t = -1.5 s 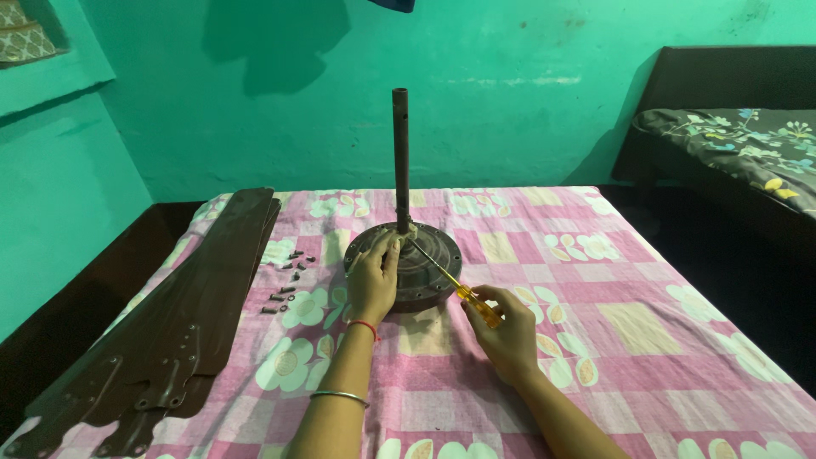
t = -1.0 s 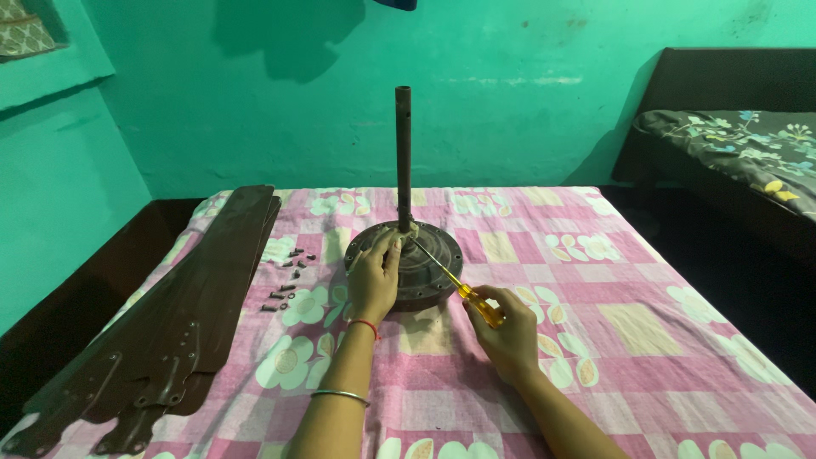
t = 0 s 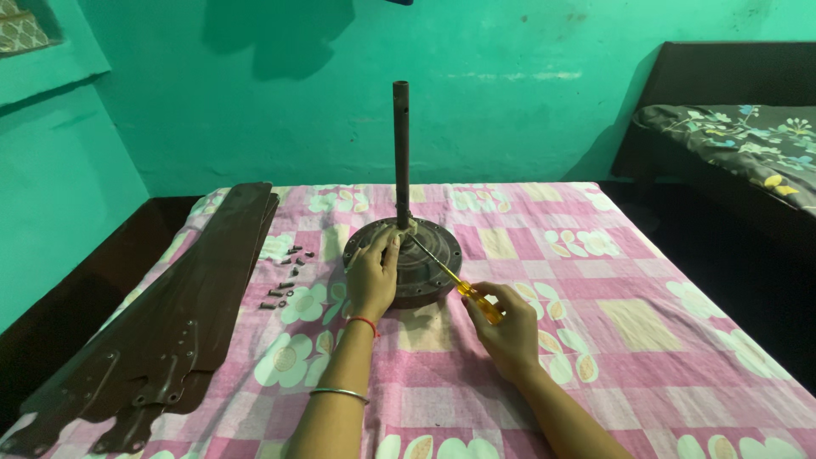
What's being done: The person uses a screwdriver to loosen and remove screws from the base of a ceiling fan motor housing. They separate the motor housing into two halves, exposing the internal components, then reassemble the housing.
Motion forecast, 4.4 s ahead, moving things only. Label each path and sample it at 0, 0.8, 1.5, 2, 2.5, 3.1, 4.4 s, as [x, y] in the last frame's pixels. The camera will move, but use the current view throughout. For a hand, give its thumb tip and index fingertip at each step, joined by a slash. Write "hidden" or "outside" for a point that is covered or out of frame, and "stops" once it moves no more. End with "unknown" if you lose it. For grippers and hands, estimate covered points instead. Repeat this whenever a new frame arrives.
yellow-handled screwdriver: [463, 288] [462, 287] [479, 291] [497, 312] [493, 302] stops
beige plastic connector bracket: [407, 231] [407, 231] [407, 231] [407, 231] [406, 233] [400, 241] [404, 257]
left hand: [397, 238]/[398, 226] [398, 240]/[398, 229] [399, 240]/[400, 228] [399, 241]/[403, 230] [405, 237]/[398, 225] [398, 242]/[395, 219] [402, 247]/[382, 220]
right hand: [468, 302]/[476, 288] [471, 298]/[477, 284] [487, 303]/[484, 286] [519, 310]/[501, 289] [459, 273]/[457, 262] [413, 242]/[418, 231] [427, 246]/[425, 235]

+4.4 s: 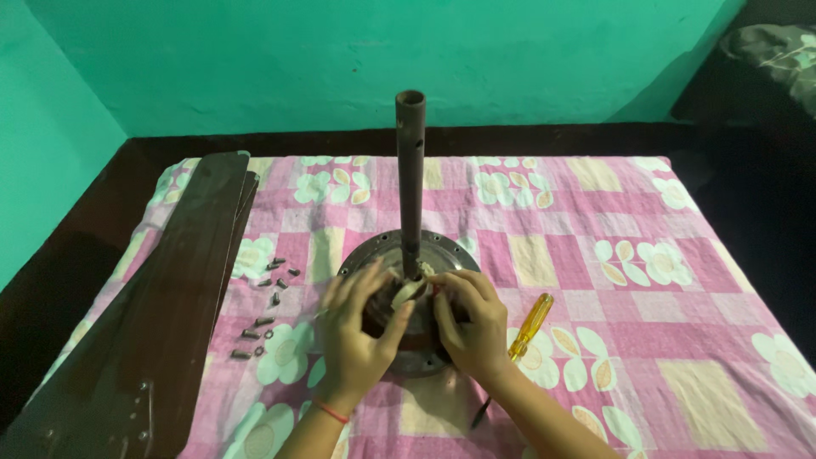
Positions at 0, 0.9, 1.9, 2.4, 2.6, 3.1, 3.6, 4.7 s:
brown fan motor housing with downrod: [411, 293] [409, 283] [413, 252] stops
beige plastic connector bracket: [409, 291] [409, 291] [413, 261] [410, 260] [393, 264] [236, 299] [221, 318] [214, 323]
tiny metal screw: hidden hidden hidden hidden hidden [281, 291] [242, 296] [253, 307]
left hand: [406, 305]/[378, 264] [345, 278]/[343, 259] [415, 258]/[401, 238] [413, 264]/[400, 257] [390, 271]/[379, 261] [236, 301]/[224, 296] [228, 318]/[206, 327] [239, 327]/[200, 335]
right hand: [440, 294]/[438, 278] [483, 262]/[475, 249] [497, 258]/[490, 250] [455, 273]/[453, 256] [439, 281]/[433, 265] [288, 300]/[283, 285] [252, 300]/[242, 290] [358, 288]/[346, 277]

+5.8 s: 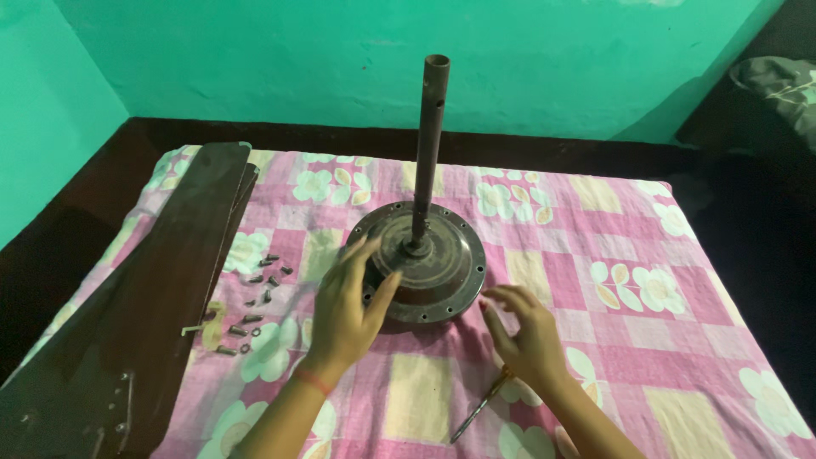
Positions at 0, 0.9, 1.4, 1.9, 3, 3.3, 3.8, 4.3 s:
brown fan motor housing with downrod: [417, 256] [409, 254] [406, 251] [404, 261] stops
left hand: [397, 276]/[375, 237] [422, 232]/[412, 223] [415, 235]/[410, 217] [414, 245]/[402, 239] [394, 232]/[395, 220] stops
right hand: [486, 307]/[486, 286] [447, 233]/[444, 217] [427, 235]/[428, 210] [416, 235]/[403, 222] [420, 225]/[418, 223] stops

